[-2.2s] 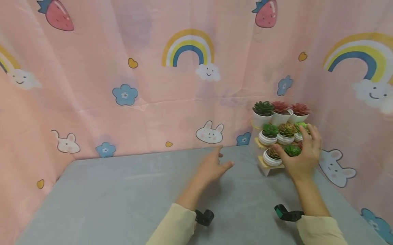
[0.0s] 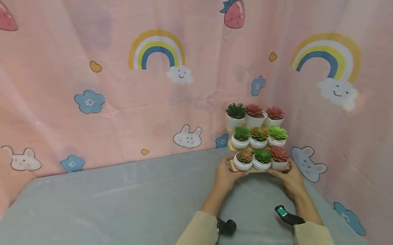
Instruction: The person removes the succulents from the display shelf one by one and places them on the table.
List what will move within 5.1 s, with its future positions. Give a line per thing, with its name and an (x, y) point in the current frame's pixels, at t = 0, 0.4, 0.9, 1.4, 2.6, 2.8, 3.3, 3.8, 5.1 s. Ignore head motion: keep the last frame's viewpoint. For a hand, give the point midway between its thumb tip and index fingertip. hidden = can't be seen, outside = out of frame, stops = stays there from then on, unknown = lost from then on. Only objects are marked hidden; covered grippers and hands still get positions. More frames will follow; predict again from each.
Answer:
wooden tiered display shelf: (258, 150) (256, 152) (241, 152) (220, 153) stops
brown succulent in round white pot: (244, 160) (241, 162) (227, 164) (205, 164) stops
green succulent in round white pot: (262, 160) (260, 162) (245, 162) (224, 162) stops
pink succulent in square white pot: (279, 158) (277, 160) (263, 159) (242, 159) (238, 158) stops
left hand: (246, 164) (243, 166) (229, 167) (208, 169) (207, 170) (206, 170) (205, 170) (204, 170) (209, 160)
right hand: (279, 161) (275, 162) (262, 162) (243, 161) (242, 162) (240, 163) (246, 161) (249, 165) (249, 164)

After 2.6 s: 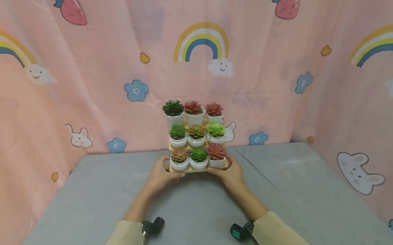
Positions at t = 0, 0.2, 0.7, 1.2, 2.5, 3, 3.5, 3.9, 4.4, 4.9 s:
brown succulent in round white pot: (179, 160) (179, 160) (178, 161) (179, 160) (179, 159) (180, 159) (179, 160) (170, 152) (154, 144) (148, 149)
left hand: (185, 166) (184, 166) (184, 166) (183, 166) (185, 154) (191, 159) (190, 160) (179, 153) (164, 145) (157, 147)
right hand: (220, 160) (219, 160) (224, 158) (228, 162) stops

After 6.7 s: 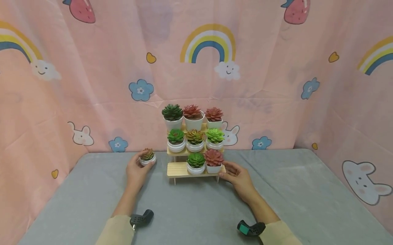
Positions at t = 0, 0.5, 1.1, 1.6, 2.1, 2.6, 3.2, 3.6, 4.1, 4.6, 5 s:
green succulent in round white pot: (196, 163) (196, 163) (196, 163) (196, 163) (196, 163) (196, 163) (197, 164) (197, 164) (197, 160) (190, 153) (177, 144)
left hand: (157, 156) (155, 150) (172, 146) (190, 155) (201, 163) (205, 164) (206, 164) (205, 164) (205, 162) (198, 154) (185, 145)

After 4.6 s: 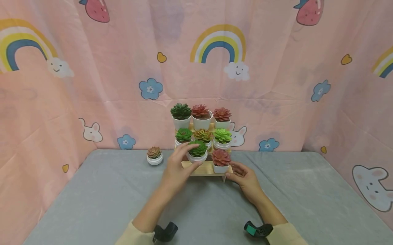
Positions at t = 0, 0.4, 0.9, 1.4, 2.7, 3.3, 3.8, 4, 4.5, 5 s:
green succulent in round white pot: (197, 152) (185, 143) (163, 135) (146, 135) (137, 153) (137, 156) stops
left hand: (206, 153) (193, 144) (173, 136) (156, 135) (145, 151) (146, 154) stops

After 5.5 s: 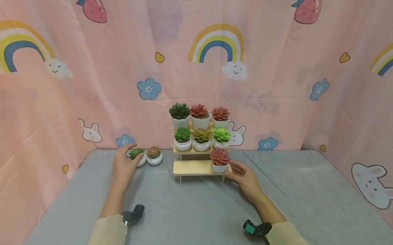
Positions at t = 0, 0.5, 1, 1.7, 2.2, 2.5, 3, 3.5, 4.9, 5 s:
pink succulent in square white pot: (220, 160) (220, 160) (220, 160) (220, 160) (220, 160) (220, 161) (220, 161) (220, 161) (189, 135) (185, 134)
left hand: (146, 148) (153, 138) (188, 148) (214, 166) (223, 162) (227, 161) (227, 161) (225, 160) (195, 136) (191, 134)

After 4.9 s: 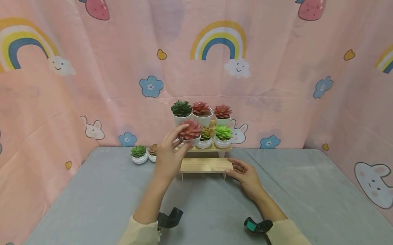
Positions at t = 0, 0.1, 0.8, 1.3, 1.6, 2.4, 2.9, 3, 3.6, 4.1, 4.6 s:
pink succulent in square white pot: (191, 133) (187, 132) (153, 127) (133, 130) (126, 134) (116, 144) (117, 150) (119, 152) (120, 155) stops
left hand: (197, 133) (193, 132) (159, 126) (140, 128) (134, 132) (125, 141) (125, 148) (126, 149) (125, 153) (130, 153) (130, 153)

